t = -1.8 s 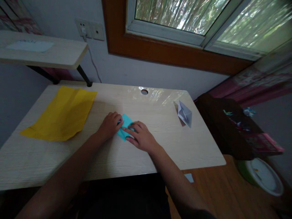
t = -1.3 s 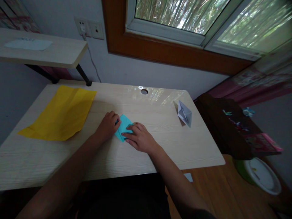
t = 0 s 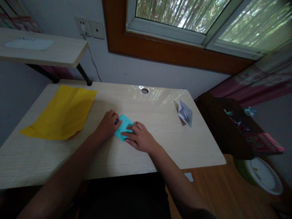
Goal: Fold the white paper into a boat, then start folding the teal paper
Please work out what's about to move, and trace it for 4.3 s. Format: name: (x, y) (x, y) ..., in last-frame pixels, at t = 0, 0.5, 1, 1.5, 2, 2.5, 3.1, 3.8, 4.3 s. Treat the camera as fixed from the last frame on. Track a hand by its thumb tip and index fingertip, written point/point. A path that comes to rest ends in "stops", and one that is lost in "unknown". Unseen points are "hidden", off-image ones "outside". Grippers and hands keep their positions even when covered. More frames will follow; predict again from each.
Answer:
left hand: (121, 121)/(119, 122) (121, 122)/(119, 121) (119, 123)/(122, 121) (118, 134)/(125, 128) (113, 132)/(118, 125) (117, 136)/(125, 130) (116, 137)/(125, 131) (118, 141)/(123, 137) (115, 145)/(123, 142)
right hand: (126, 142)/(122, 134) (126, 142)/(122, 135) (127, 142)/(122, 134) (127, 142)/(122, 134) (127, 142)/(122, 134) (126, 142)/(122, 134) (130, 141)/(122, 139) (132, 141)/(125, 139) (132, 143)/(124, 141)

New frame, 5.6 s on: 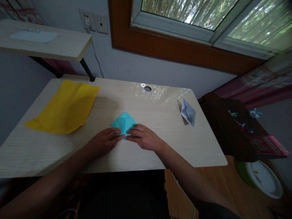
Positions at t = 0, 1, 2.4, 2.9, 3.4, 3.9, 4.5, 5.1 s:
left hand: (117, 141)/(126, 137) (117, 140)/(126, 135) (121, 130)/(125, 122) (123, 120)/(125, 111) (123, 113)/(121, 113) (121, 112)/(118, 112) (119, 111)/(118, 111) (119, 111)/(120, 113)
right hand: (132, 140)/(125, 139) (131, 142)/(124, 139) (128, 136)/(124, 128) (126, 130)/(126, 123) (126, 130)/(126, 122) (125, 128)/(124, 117) stops

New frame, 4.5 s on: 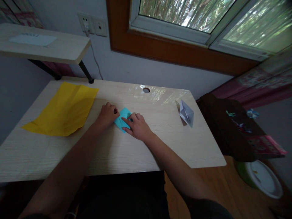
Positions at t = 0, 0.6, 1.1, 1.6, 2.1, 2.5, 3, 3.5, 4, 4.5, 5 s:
left hand: (118, 112)/(117, 113) (118, 112)/(118, 115) (124, 109)/(120, 113) (123, 113)/(119, 113) (121, 114)/(118, 113) (120, 114)/(117, 113) (119, 114)/(117, 112) (118, 123)/(121, 119) (118, 123)/(119, 116) (117, 125)/(121, 118) (117, 135)/(126, 131)
right hand: (123, 130)/(122, 118) (123, 129)/(122, 119) (123, 130)/(121, 119) (124, 130)/(121, 119) (123, 130)/(121, 120) (123, 130)/(122, 118) (124, 129)/(123, 116) (123, 129)/(123, 117) (123, 129)/(123, 117) (124, 129)/(123, 117) (127, 125)/(123, 117)

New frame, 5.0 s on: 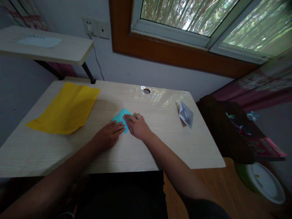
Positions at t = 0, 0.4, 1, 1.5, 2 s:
left hand: (118, 134)/(126, 130) (119, 128)/(123, 122) (118, 137)/(124, 133) (116, 140)/(124, 135) (120, 138)/(126, 132)

